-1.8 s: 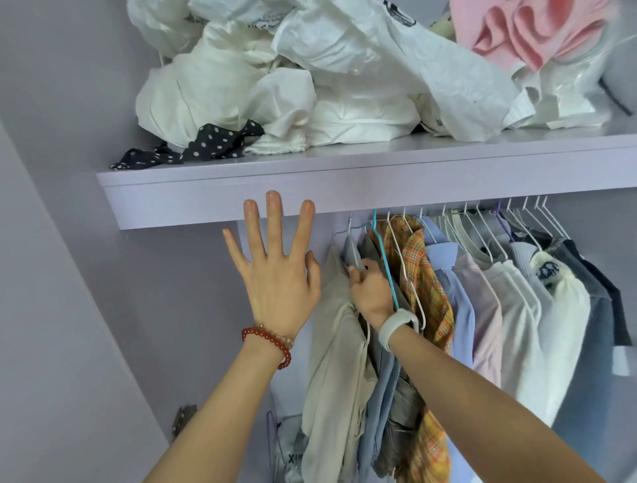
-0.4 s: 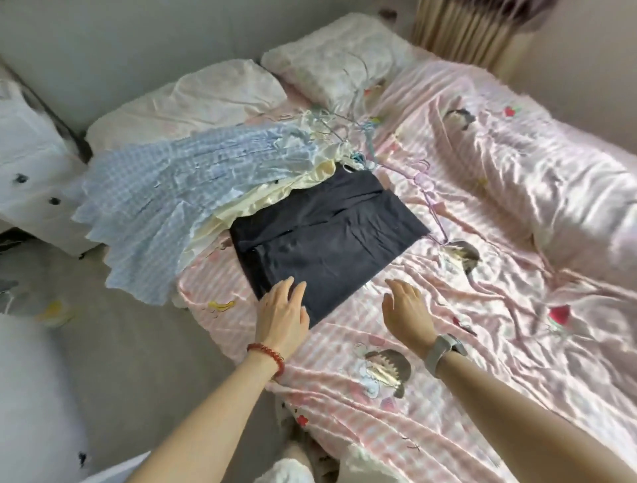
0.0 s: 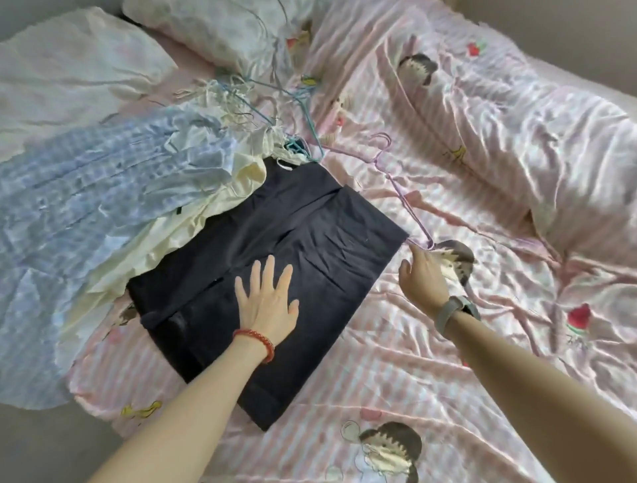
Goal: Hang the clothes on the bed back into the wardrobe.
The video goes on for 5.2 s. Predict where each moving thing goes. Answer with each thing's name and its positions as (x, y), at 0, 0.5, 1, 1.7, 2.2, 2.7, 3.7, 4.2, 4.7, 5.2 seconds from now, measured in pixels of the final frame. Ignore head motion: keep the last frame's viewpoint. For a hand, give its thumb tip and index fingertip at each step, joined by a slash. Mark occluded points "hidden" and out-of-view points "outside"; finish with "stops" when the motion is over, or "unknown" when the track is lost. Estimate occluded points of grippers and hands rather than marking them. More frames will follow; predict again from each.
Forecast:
black garment on pink hanger: (279, 279) (286, 286) (276, 272) (334, 392) outside outside hidden hidden hidden hidden
left hand: (295, 296)/(286, 258) (299, 242)/(287, 228) (309, 283)/(310, 283) (285, 427)/(284, 427) (134, 421)/outside unknown
right hand: (406, 261)/(410, 247) (407, 217)/(408, 228) (422, 273)/(410, 277) outside unknown

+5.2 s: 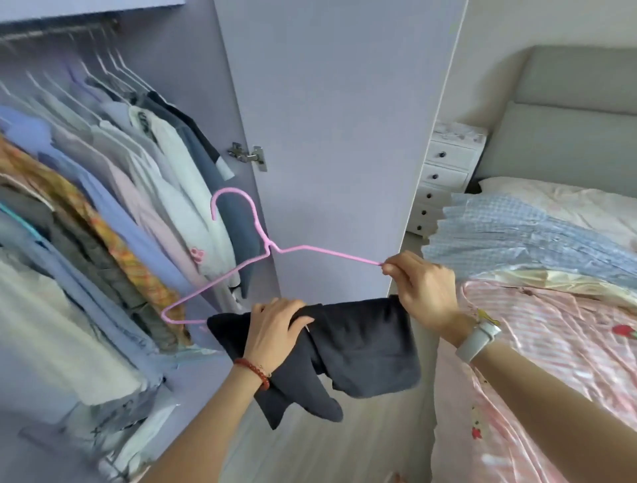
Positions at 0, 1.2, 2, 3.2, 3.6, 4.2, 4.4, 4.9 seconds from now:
black garment on pink hanger: (320, 349) outside outside stops
blue gingham dress on hanger: (527, 239) (527, 239) (527, 239) (527, 239) (527, 239) (527, 239) (571, 225) (609, 217)
left hand: (310, 312)/(306, 307) outside outside (565, 278)/(574, 264) (582, 267)/(588, 260) (565, 274)/(565, 271) (565, 272)/(566, 270) (623, 200)/(634, 179)
right hand: (386, 258)/(387, 268) outside outside outside outside outside outside outside

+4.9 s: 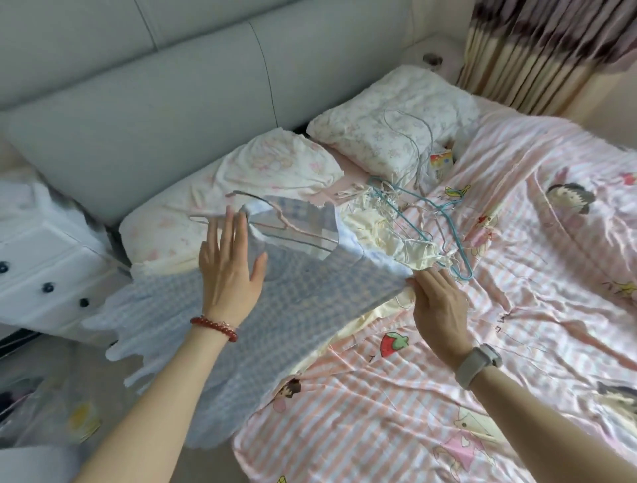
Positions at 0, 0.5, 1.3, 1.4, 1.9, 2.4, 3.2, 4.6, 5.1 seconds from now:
blue gingham dress on hanger: (274, 304) (269, 420) outside hidden hidden hidden hidden hidden hidden
left hand: (260, 252)/(240, 213) outside unknown
right hand: (414, 273)/(411, 284) (441, 409)/(428, 361) unknown

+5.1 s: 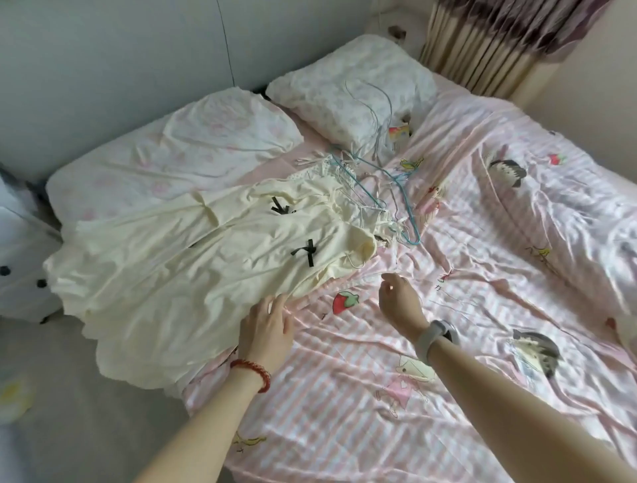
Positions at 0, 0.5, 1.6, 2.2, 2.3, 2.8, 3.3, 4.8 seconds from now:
cream dress with black bows on hanger: (214, 269) (230, 272) (254, 295) (177, 458) outside outside hidden hidden
left hand: (287, 312)/(283, 291) (280, 294)/(283, 281) (224, 262)/(230, 270) outside outside unknown
right hand: (387, 285)/(379, 285) (366, 263)/(362, 259) (415, 272)/(403, 263) (291, 475)/(270, 434) outside outside unknown

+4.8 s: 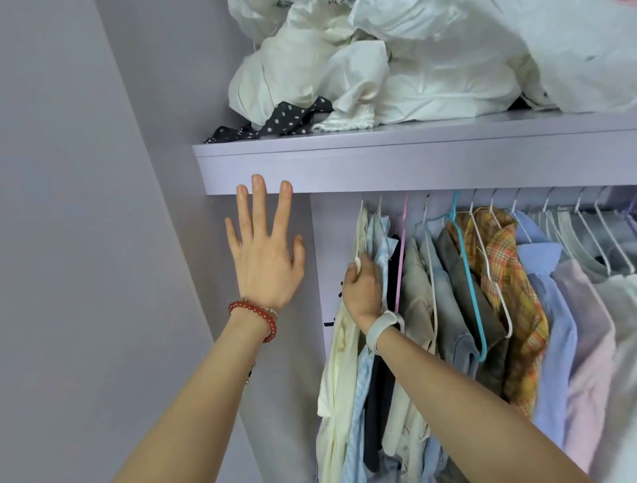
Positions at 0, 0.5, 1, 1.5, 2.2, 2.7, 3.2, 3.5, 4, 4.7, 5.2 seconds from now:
cream dress with black bows on hanger: (340, 373) (395, 301) stops
left hand: (292, 239)/(281, 181) (360, 373)/(357, 332) outside unknown
right hand: (354, 264)/(360, 257) (467, 402)/(466, 371) unknown

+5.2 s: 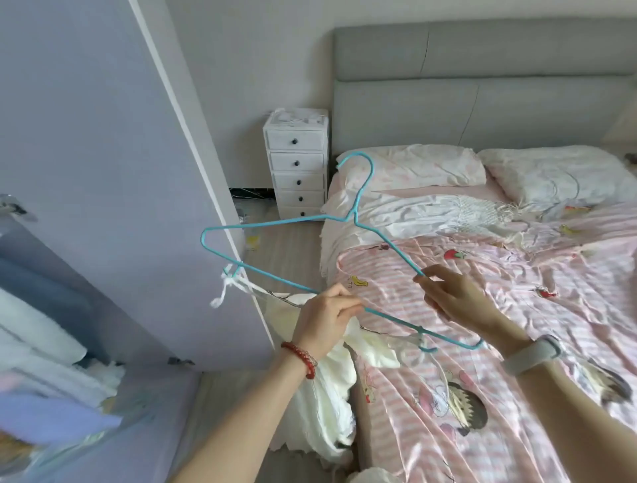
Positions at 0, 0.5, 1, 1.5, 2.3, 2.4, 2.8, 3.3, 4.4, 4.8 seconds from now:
white strappy dress on teal hanger: (318, 383) (294, 420) outside outside outside outside outside outside outside outside
left hand: (361, 305)/(365, 300) (264, 357)/(264, 346) outside unknown
right hand: (417, 279)/(415, 284) (315, 309)/(317, 320) (26, 401)/(34, 409) outside outside outside outside unknown

